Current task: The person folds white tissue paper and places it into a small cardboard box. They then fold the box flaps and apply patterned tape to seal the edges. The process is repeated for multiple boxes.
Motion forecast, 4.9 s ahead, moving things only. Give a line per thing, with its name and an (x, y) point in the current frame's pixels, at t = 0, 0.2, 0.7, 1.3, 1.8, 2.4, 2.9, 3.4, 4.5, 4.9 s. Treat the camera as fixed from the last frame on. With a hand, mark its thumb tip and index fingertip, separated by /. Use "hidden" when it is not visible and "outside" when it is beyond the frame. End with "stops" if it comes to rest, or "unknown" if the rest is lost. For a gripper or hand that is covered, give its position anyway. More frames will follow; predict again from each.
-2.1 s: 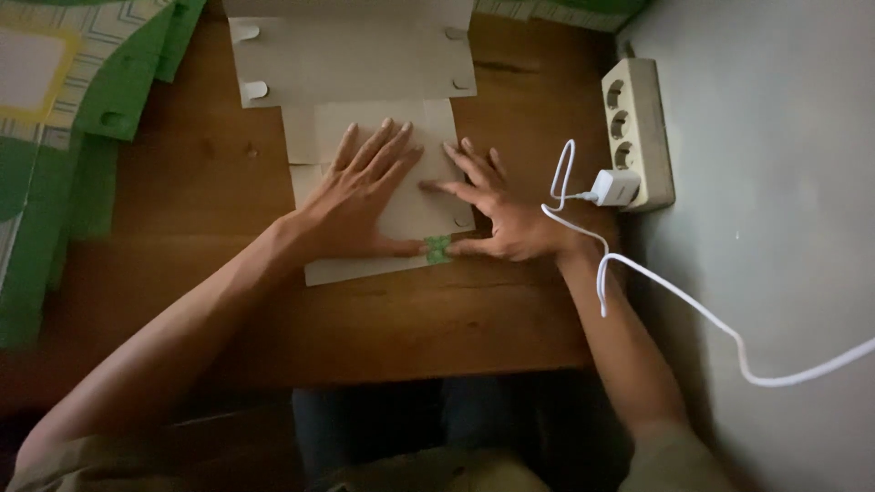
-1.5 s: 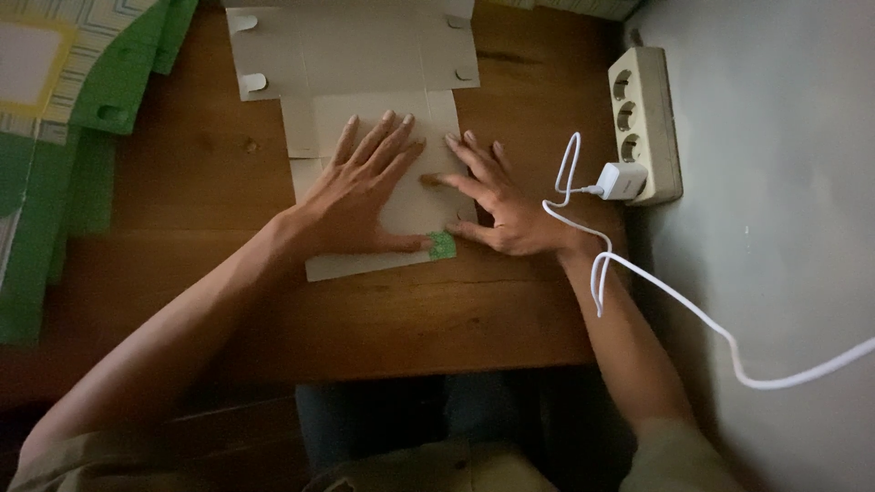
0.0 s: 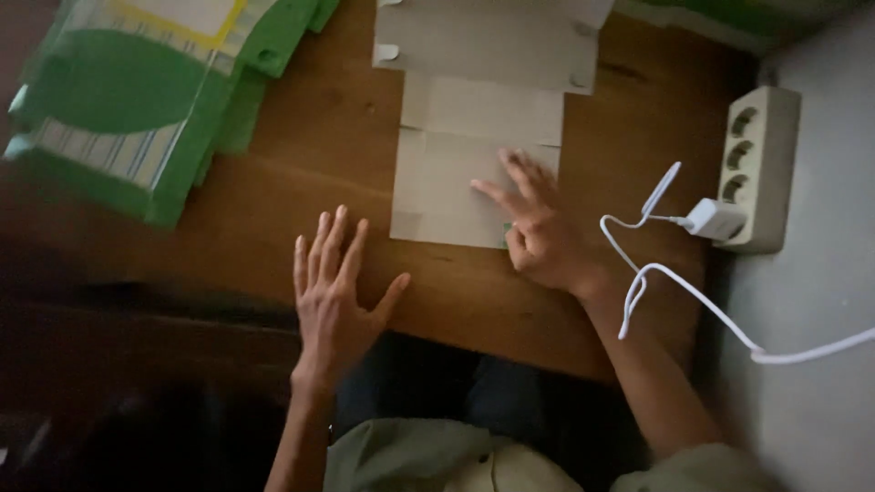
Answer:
left hand: (408, 280)/(367, 222) (408, 270)/(386, 228) (438, 246)/(438, 234) (425, 237)/(470, 107) (419, 226)/(469, 113) (411, 240)/(471, 114) (416, 214)/(468, 119) (415, 227)/(472, 120) (417, 214)/(473, 122) (419, 213)/(475, 121)
right hand: (521, 225)/(471, 185) (517, 224)/(469, 183) (467, 222)/(470, 173) (439, 231)/(457, 152) (438, 231)/(457, 149) (439, 227)/(455, 151) (438, 231)/(454, 152) (438, 227)/(454, 150) (441, 227)/(458, 150) (451, 216)/(458, 153)

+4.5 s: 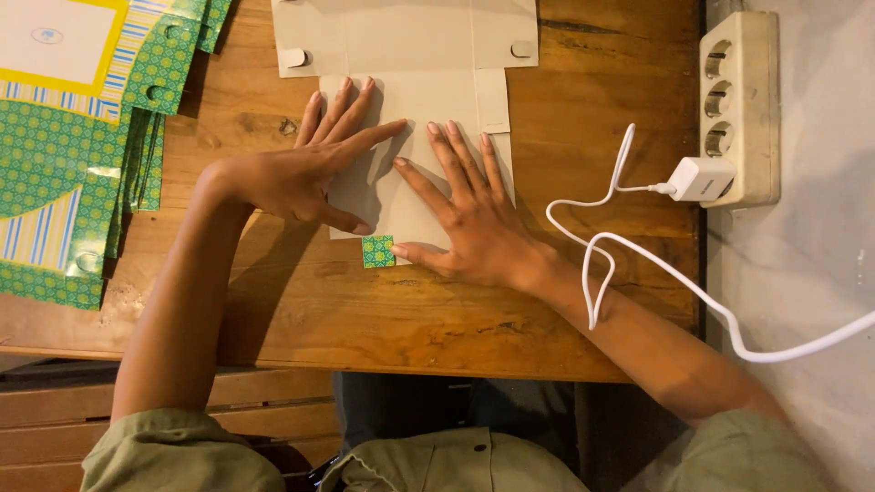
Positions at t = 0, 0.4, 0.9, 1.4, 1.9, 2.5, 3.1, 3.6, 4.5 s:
left hand: (366, 239)/(406, 123) (369, 238)/(408, 122) (363, 238)/(407, 126) (349, 263)/(384, 237) (334, 238)/(330, 223) (395, 233)/(436, 214) (468, 239)/(468, 219) (469, 235)/(458, 222) (451, 255)/(461, 219)
right hand: (395, 249)/(396, 160) (403, 234)/(397, 163) (425, 215)/(404, 165) (523, 238)/(474, 233) (528, 237)/(527, 231) (493, 226)/(536, 231) (483, 214)/(496, 193) (482, 235)/(491, 183) (481, 208)/(495, 187)

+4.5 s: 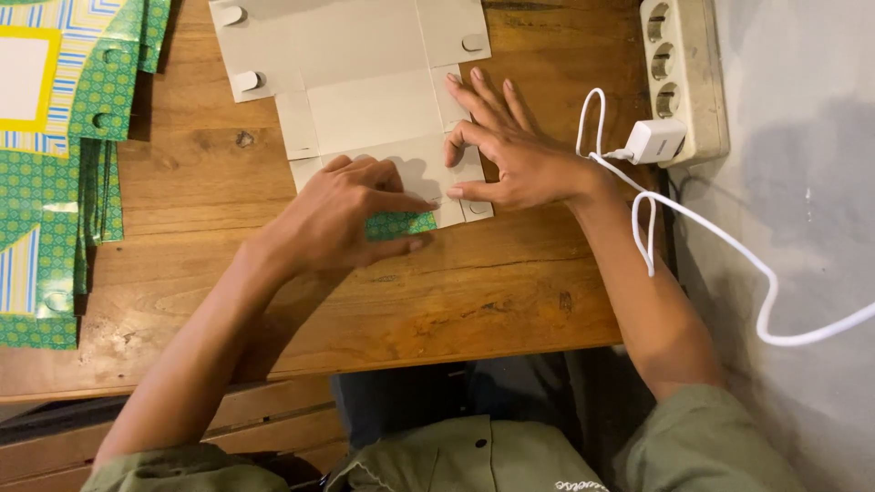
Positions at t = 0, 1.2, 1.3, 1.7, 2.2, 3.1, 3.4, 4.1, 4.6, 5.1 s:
left hand: (425, 245)/(431, 209) (353, 235)/(332, 200) (349, 228)/(330, 191) (339, 241)/(333, 191) (333, 239)/(337, 192) (353, 260)/(335, 209) (316, 261)/(331, 226) (349, 246)/(363, 241) (398, 261)/(397, 227) (441, 273)/(447, 170)
right hand: (450, 196)/(461, 173) (376, 259)/(366, 211) (375, 260)/(365, 224) (373, 260)/(363, 223) (374, 260)/(367, 221) (426, 245)/(408, 177) (486, 218)/(475, 201) (467, 207)/(460, 219) (496, 156)/(486, 160) (493, 168)/(492, 144)

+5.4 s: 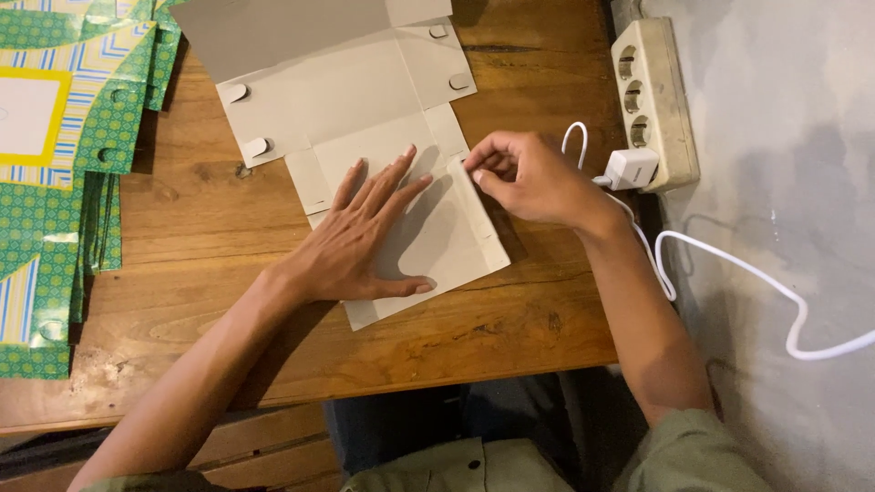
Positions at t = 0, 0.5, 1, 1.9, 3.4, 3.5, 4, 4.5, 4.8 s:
green patterned cardboard box blank: (372, 144) (369, 143) (361, 155) (362, 155) (361, 154) (362, 154) (361, 150) (362, 152) (362, 159)
left hand: (430, 299)/(436, 184) (430, 291)/(438, 201) (429, 284)/(447, 239) (429, 256)/(439, 236) (431, 254)/(440, 235) (430, 262)/(441, 237) (394, 234)/(398, 209) (297, 234)/(273, 210) (333, 297)/(279, 245)
right hand: (480, 179)/(468, 168) (447, 172)/(441, 142) (440, 185)/(434, 126) (458, 269)/(436, 120) (443, 231)/(434, 121) (441, 219)/(434, 122) (429, 200)/(437, 122) (432, 204)/(379, 188) (412, 205)/(382, 198)

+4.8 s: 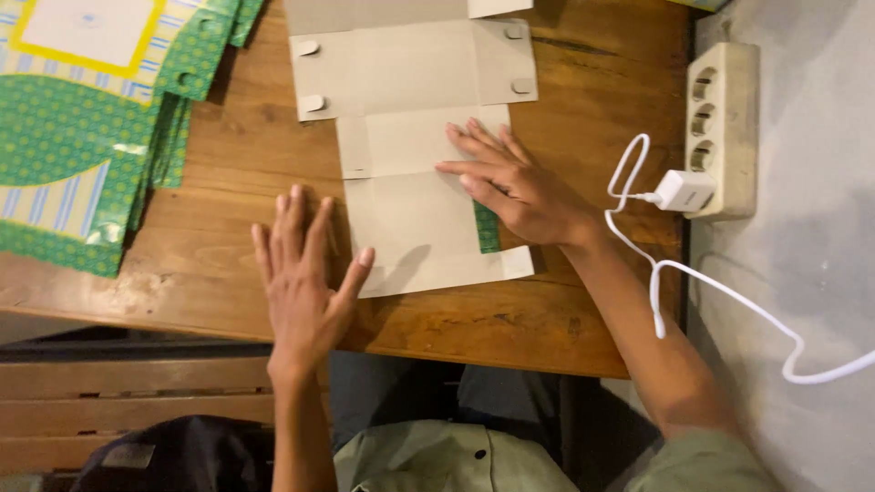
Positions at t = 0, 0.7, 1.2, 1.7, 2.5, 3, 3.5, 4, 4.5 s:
left hand: (369, 253)/(329, 194) (398, 273)/(365, 201) (392, 239)/(406, 211) (399, 187)/(406, 183) (402, 233)/(425, 120) (405, 248)/(427, 114) (406, 228)/(428, 110) (403, 197)/(430, 124) (409, 220)/(429, 117)
right hand: (463, 181)/(432, 170) (444, 211)/(429, 164) (428, 221)/(443, 141) (413, 227)/(440, 154) (410, 228)/(437, 158) (428, 219)/(433, 156) stops

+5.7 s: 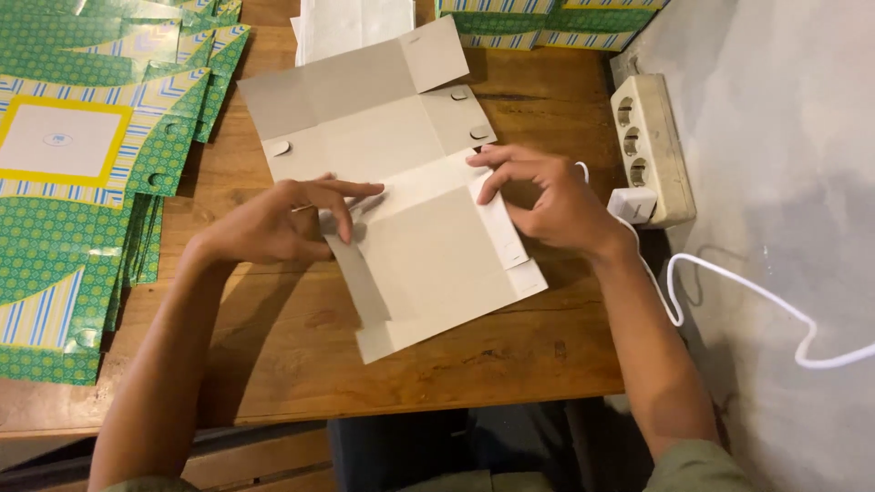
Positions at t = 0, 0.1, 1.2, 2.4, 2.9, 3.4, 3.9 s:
green patterned cardboard box blank: (394, 183) (402, 182) (401, 272) (404, 274) stops
left hand: (343, 259)/(350, 240) (337, 242)/(340, 223) (372, 209)/(333, 192) (409, 250)/(388, 170) (410, 252)/(394, 179) (423, 275)/(427, 212) (430, 291)/(427, 196)
right hand: (494, 203)/(484, 205) (493, 206)/(492, 197) (458, 215)/(482, 228) (442, 211)/(451, 180) (457, 211)/(469, 150) (459, 192)/(457, 196) (439, 219)/(436, 168)

